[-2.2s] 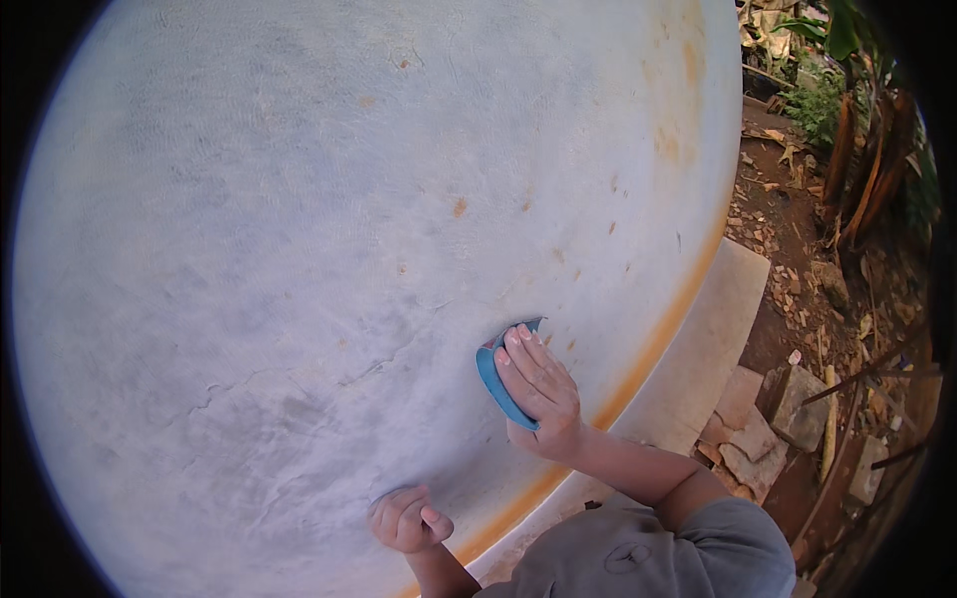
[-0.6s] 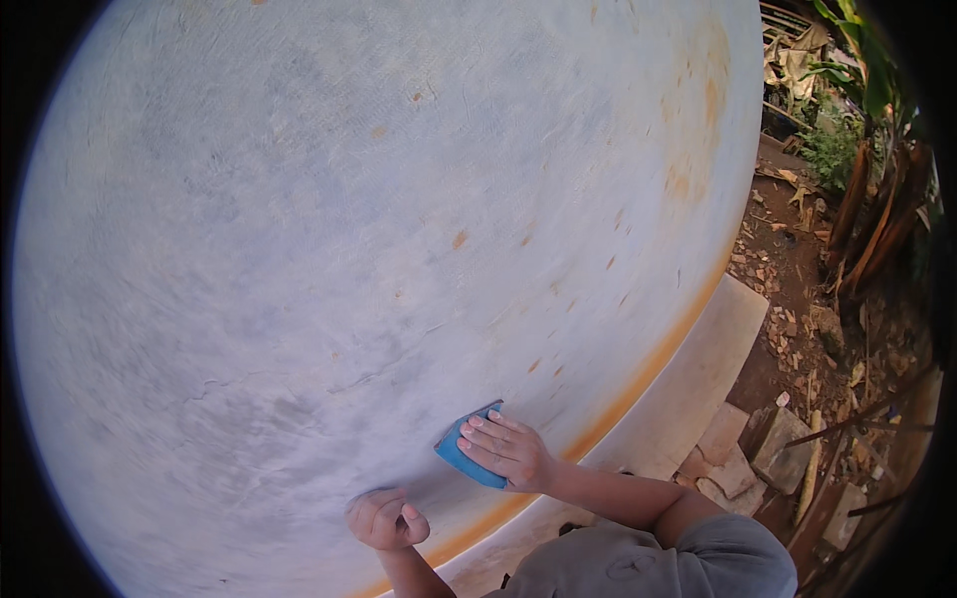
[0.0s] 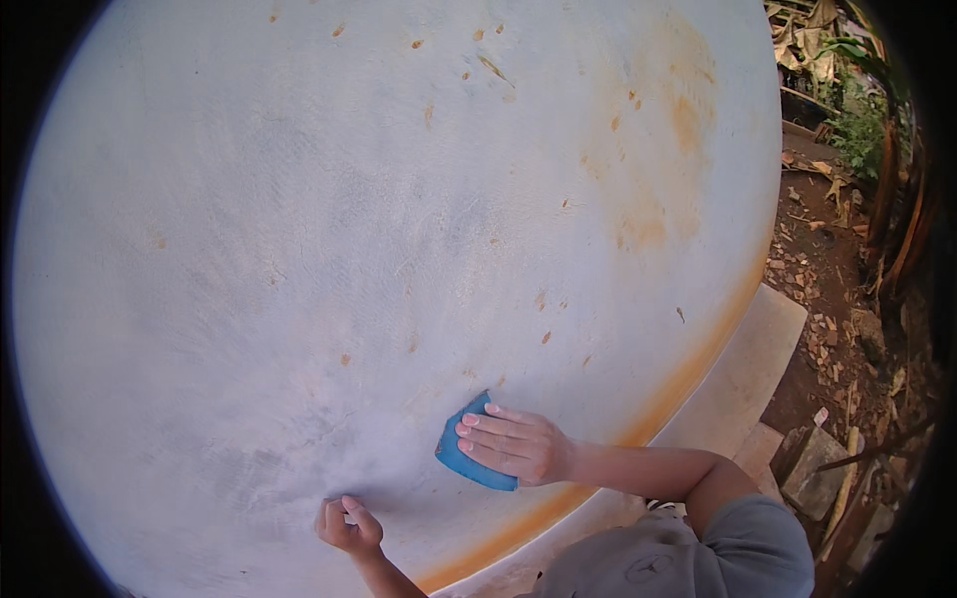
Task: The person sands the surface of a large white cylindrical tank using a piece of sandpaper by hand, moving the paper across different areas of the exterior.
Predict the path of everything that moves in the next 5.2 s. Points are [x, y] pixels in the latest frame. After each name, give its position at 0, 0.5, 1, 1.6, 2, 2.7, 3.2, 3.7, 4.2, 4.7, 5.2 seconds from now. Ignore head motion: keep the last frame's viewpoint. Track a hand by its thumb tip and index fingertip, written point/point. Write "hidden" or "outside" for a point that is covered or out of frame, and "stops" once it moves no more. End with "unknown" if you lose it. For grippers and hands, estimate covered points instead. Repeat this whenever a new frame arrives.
blue-backed folded sandpaper: [476, 443] [491, 344] [497, 309] [485, 348] [442, 314] [459, 317] [461, 315] [469, 292] [494, 317] [498, 313] [501, 290]
left hand: [341, 497]/[350, 504] [305, 269]/[311, 287] [297, 34]/outside [270, 63]/[233, 2] [261, 48]/outside [259, 54]/[228, 0] [258, 56]/[219, 1] [283, 40]/outside [283, 39]/outside [285, 39]/outside [293, 45]/outside
right hand: [485, 449]/[459, 434] [510, 361]/[470, 341] [526, 321]/[482, 310] [510, 342]/[459, 344] [482, 320]/[430, 313] [495, 324]/[450, 319] [496, 323]/[451, 320] [502, 298]/[453, 293] [515, 306]/[469, 305] [516, 306]/[476, 304] [522, 298]/[480, 284]

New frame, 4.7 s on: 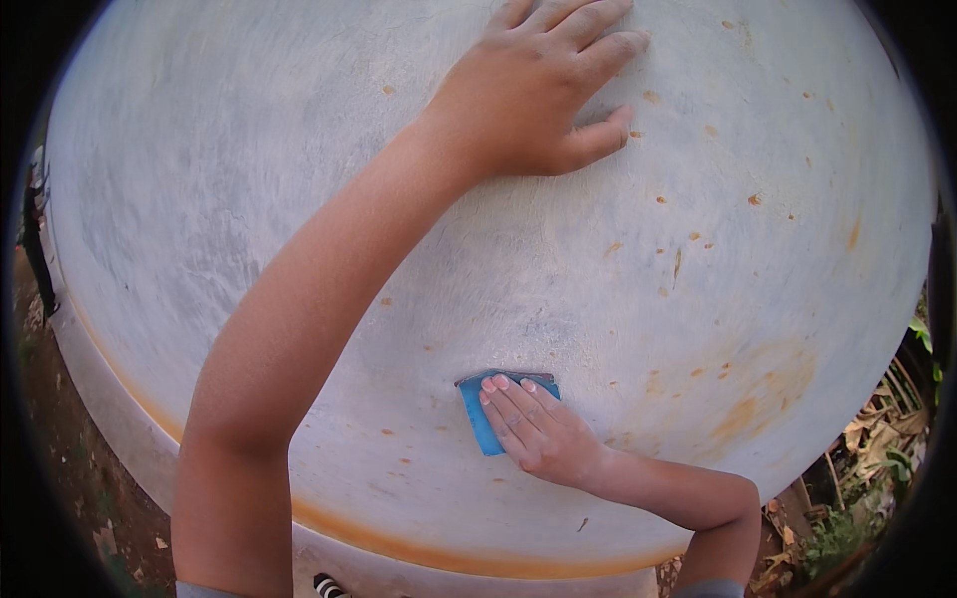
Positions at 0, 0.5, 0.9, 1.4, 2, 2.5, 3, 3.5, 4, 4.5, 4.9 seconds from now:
blue-backed folded sandpaper: [502, 408] [522, 400] [554, 386] [502, 392] [637, 352] [648, 385] [647, 384] [597, 408] [498, 433] [495, 453] [619, 412]
left hand: [622, 110]/[629, 32] [622, 122]/[636, 48] [620, 160]/[663, 124] [546, 187]/[581, 167] [521, 209]/[523, 200] [525, 212]/[531, 204] [529, 211]/[537, 202] [517, 209]/[529, 196] [499, 203]/[509, 195] [528, 233]/[538, 221] [521, 244]/[523, 230]
right hand: [516, 417]/[498, 388] [526, 418]/[517, 381] [519, 414]/[550, 374] [457, 398]/[507, 381] [562, 383]/[612, 368] [599, 388]/[638, 377] [607, 393]/[643, 377] [563, 411]/[608, 395] [483, 428]/[534, 418] [493, 446]/[536, 430] [581, 422]/[617, 409]

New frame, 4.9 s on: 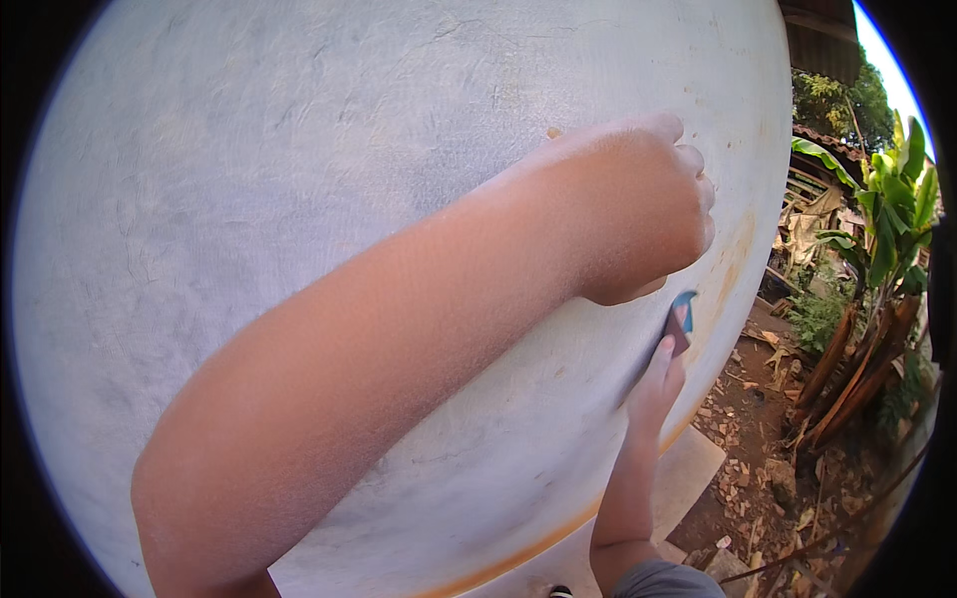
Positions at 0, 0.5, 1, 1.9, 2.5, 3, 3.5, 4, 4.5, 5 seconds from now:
blue-backed folded sandpaper: [677, 324] [689, 300] [691, 298] [601, 420] [633, 378] [595, 425] [593, 428] [647, 368] [698, 286] [727, 255]
left hand: [648, 246]/[643, 233] [644, 256]/[637, 253] [646, 252]/[637, 249] [650, 258]/[646, 247] stops
right hand: [663, 349]/[668, 324] [675, 329]/[678, 307] [688, 315]/[691, 298] [594, 426]/[614, 391] [620, 396]/[632, 360] [599, 424]/[615, 382] [586, 424]/[609, 382] [624, 387]/[646, 353] [676, 320]/[681, 293] [694, 296]/[693, 274]

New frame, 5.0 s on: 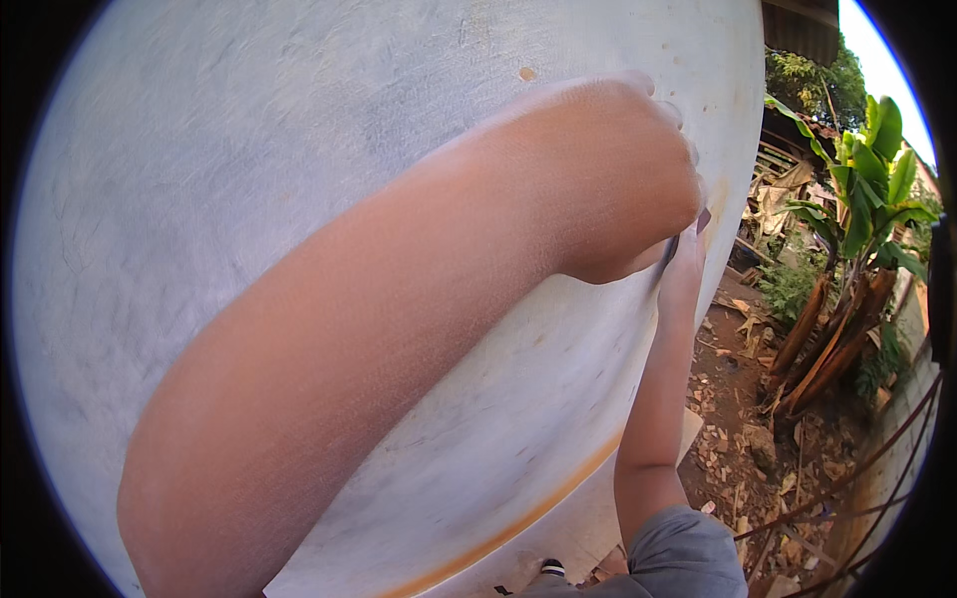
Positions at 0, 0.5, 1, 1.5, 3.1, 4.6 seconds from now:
blue-backed folded sandpaper: [701, 221] [511, 472] [499, 481] [536, 496] [602, 478] [569, 524]
left hand: [632, 211]/[622, 206] [637, 213]/[626, 203] [618, 173]/[631, 155] [614, 368]/[625, 305] [574, 349]/[564, 304] [568, 525]/[562, 525]
right hand: [669, 263]/[667, 240] [480, 501]/[495, 466] [493, 513]/[492, 481] [542, 506]/[531, 500] [601, 470]/[594, 484] [597, 502]/[590, 504]

